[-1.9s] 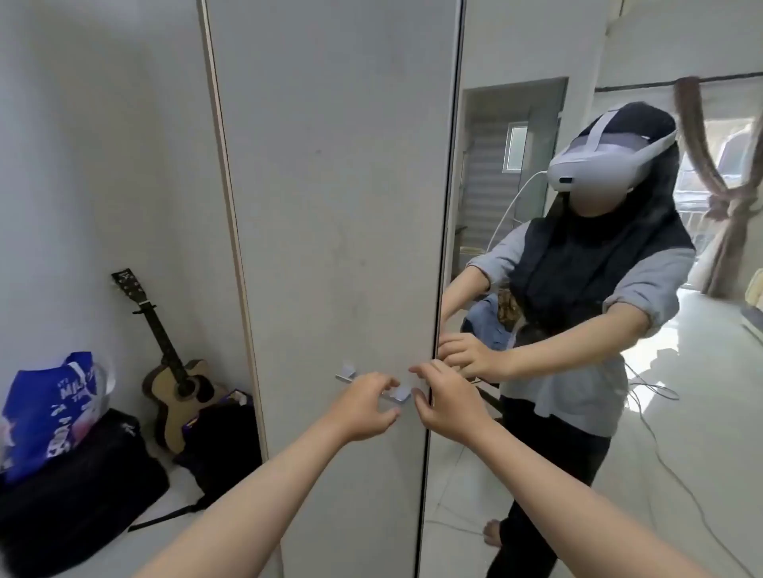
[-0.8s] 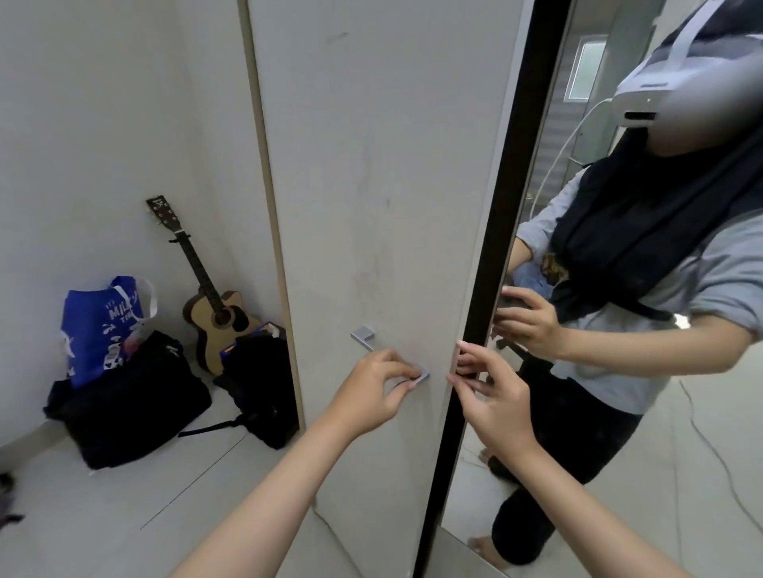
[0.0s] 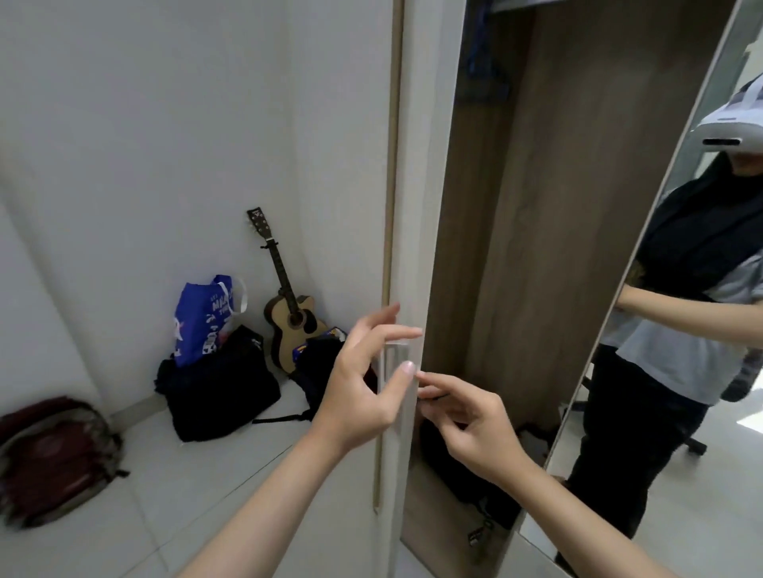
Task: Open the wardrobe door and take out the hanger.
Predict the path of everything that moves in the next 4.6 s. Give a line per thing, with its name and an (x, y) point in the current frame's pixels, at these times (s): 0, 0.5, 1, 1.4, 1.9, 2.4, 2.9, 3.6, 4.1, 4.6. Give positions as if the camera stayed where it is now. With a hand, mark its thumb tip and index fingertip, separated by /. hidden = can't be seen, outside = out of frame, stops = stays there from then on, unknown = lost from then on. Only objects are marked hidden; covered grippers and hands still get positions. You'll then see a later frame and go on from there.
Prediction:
white wardrobe door: (414, 274) (349, 210) (324, 184) (312, 171) (309, 168) (300, 173) (303, 13) stops
blue plastic hanger: (480, 77) (480, 77) (480, 77) (480, 77) (480, 77) (480, 77) (480, 77) (481, 65) (490, 62) (495, 52)
left hand: (412, 362)/(423, 333) (291, 282)/(299, 241) (233, 224)/(222, 149) (235, 234)/(193, 145) (228, 228)/(176, 148) (233, 204)/(187, 153) (351, 155)/(340, 127) (443, 97)/(443, 72) (436, 92)/(443, 79) (441, 76)/(445, 62)
right hand: (433, 410)/(415, 373) (318, 243)/(319, 184) (254, 217)/(259, 145) (246, 220)/(254, 139) (247, 219)/(245, 143) (281, 214)/(268, 158) (378, 153)/(384, 122) (447, 107)/(464, 51) (454, 101)/(462, 52) (457, 87)/(465, 33)

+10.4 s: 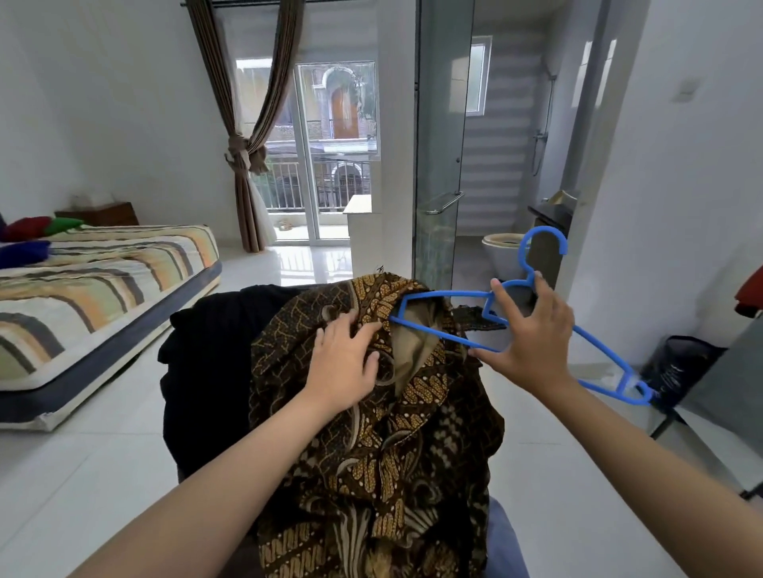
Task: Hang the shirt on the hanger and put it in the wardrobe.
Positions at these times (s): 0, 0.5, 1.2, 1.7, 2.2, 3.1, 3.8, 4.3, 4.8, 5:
blue plastic hanger: (519, 319) (533, 298) (507, 341) (457, 351) (455, 333) (316, 281) (319, 311) (332, 302) (400, 328) (406, 342)
brown batik shirt: (381, 429) (388, 429) (373, 485) (325, 522) (316, 555) (313, 513) (307, 512) (302, 516) (354, 547) (363, 556)
left hand: (376, 351)/(377, 319) (402, 331)/(385, 305) (329, 324)/(342, 293) (354, 335)/(406, 283) (351, 324)/(398, 270) (198, 269)/(224, 224) (217, 273)/(253, 253) (208, 266)/(264, 237) (274, 305)/(329, 266) (282, 313)/(332, 274)
right hand: (468, 349)/(499, 282) (474, 322)/(511, 253) (443, 384)/(485, 286) (387, 408)/(435, 260) (420, 412)/(455, 308) (563, 383)/(564, 365) (607, 399)/(570, 385) (580, 384)/(564, 348) (487, 430)/(480, 387) (499, 379)/(501, 344)

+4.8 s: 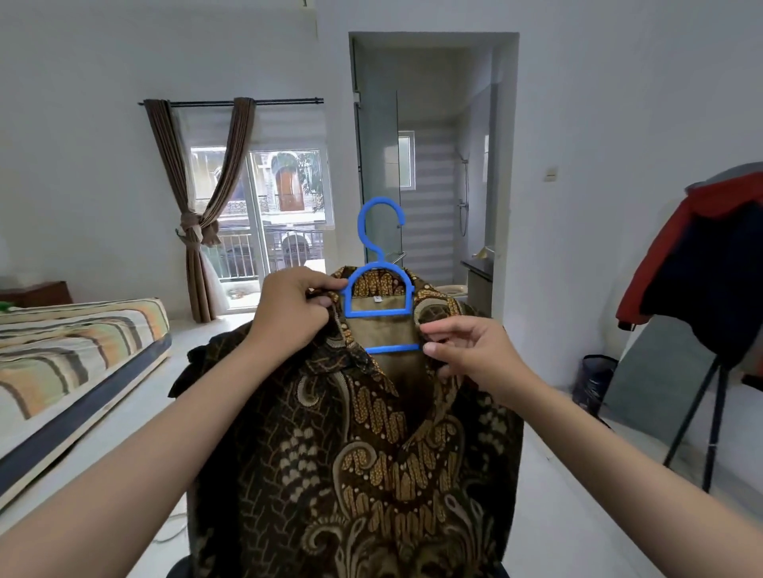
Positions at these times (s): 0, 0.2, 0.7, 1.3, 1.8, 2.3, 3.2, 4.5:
blue plastic hanger: (379, 307) (384, 309) (394, 311) (379, 321) (380, 331) (376, 331) (390, 341) (398, 361)
brown batik shirt: (364, 441) (370, 438) (387, 443) (384, 452) (387, 457) (376, 458) (386, 474) (348, 525)
left hand: (314, 301)/(342, 280) (320, 304)/(347, 281) (339, 311)/(347, 287) (326, 302)/(333, 304) (329, 321)/(346, 305) (309, 317)/(324, 297) (333, 336)/(347, 313) (278, 376)/(311, 350)
right hand: (425, 348)/(420, 330) (427, 321)/(425, 303) (415, 288)/(408, 276) (398, 296)/(390, 284) (395, 306)/(387, 296) (396, 307)/(388, 295) (375, 303)/(361, 283) (356, 377)/(356, 335)

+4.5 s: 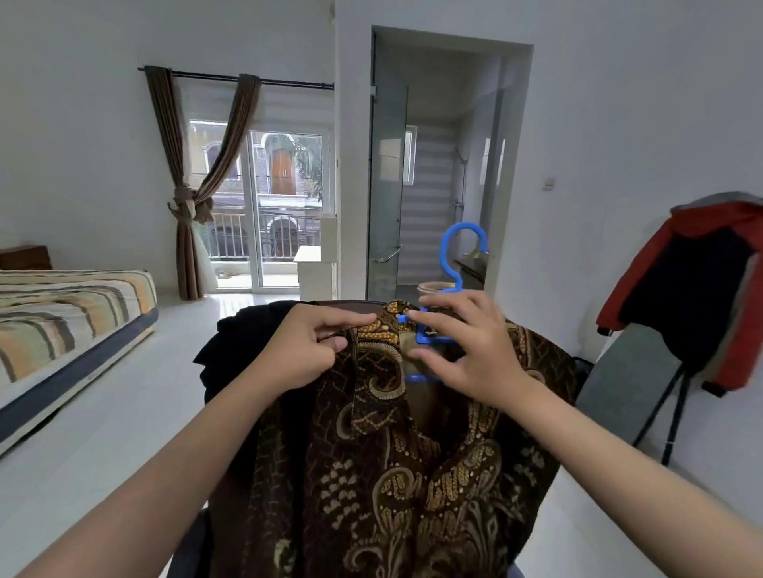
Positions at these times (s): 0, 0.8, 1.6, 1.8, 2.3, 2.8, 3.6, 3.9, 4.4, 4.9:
blue plastic hanger: (447, 334) (645, 372) hidden hidden hidden hidden hidden hidden hidden hidden
brown batik shirt: (405, 459) (511, 562) hidden hidden hidden hidden hidden hidden hidden hidden
left hand: (341, 340)/(382, 318) (456, 395)/(535, 367) unknown
right hand: (410, 345)/(412, 310) (598, 390)/(605, 315) unknown

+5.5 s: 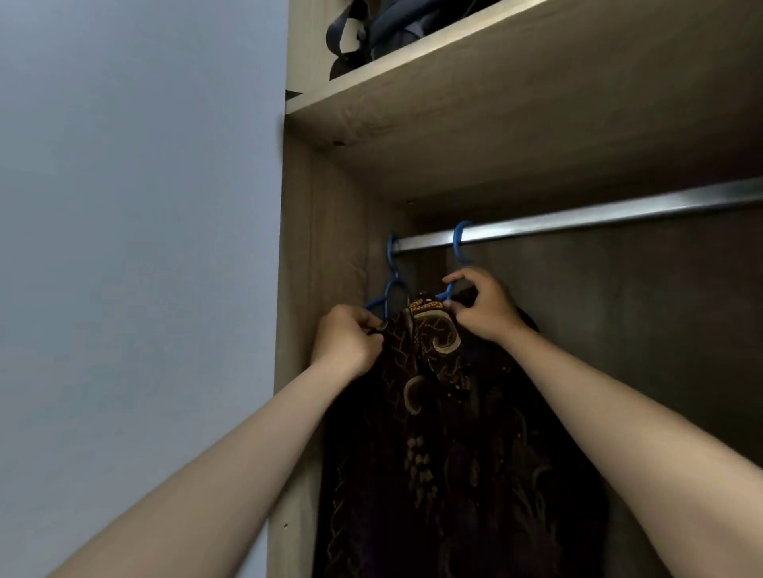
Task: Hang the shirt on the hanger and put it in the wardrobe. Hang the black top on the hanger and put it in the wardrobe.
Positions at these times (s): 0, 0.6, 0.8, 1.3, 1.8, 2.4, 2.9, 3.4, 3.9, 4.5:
blue plastic hanger: (463, 293) (480, 299) (480, 299) (480, 299) (480, 299) (480, 299) (480, 299) (480, 299) (480, 299) hidden
blue plastic hanger: (393, 296) (389, 296) (387, 300) (397, 314) (394, 310) (401, 308) (408, 304) (399, 270) (301, 252) hidden
brown batik shirt: (459, 447) (517, 477) (517, 477) (517, 477) (517, 477) (517, 477) (517, 477) (517, 477) (517, 477) hidden
left hand: (379, 331)/(383, 325) (328, 336)/(338, 329) (320, 335)/(325, 328) (332, 332)/(333, 323) (327, 344)/(339, 315) (362, 339)/(357, 314) (361, 322)/(362, 294) (338, 295)/(341, 265) outside/(14, 237) unknown
right hand: (445, 306)/(443, 285) (391, 266)/(381, 252) (374, 296)/(378, 268) (381, 350)/(373, 281) (367, 343)/(367, 292) (379, 340)/(377, 288) (379, 350)/(375, 280) (360, 315)/(368, 242) (189, 345)/(230, 196) unknown

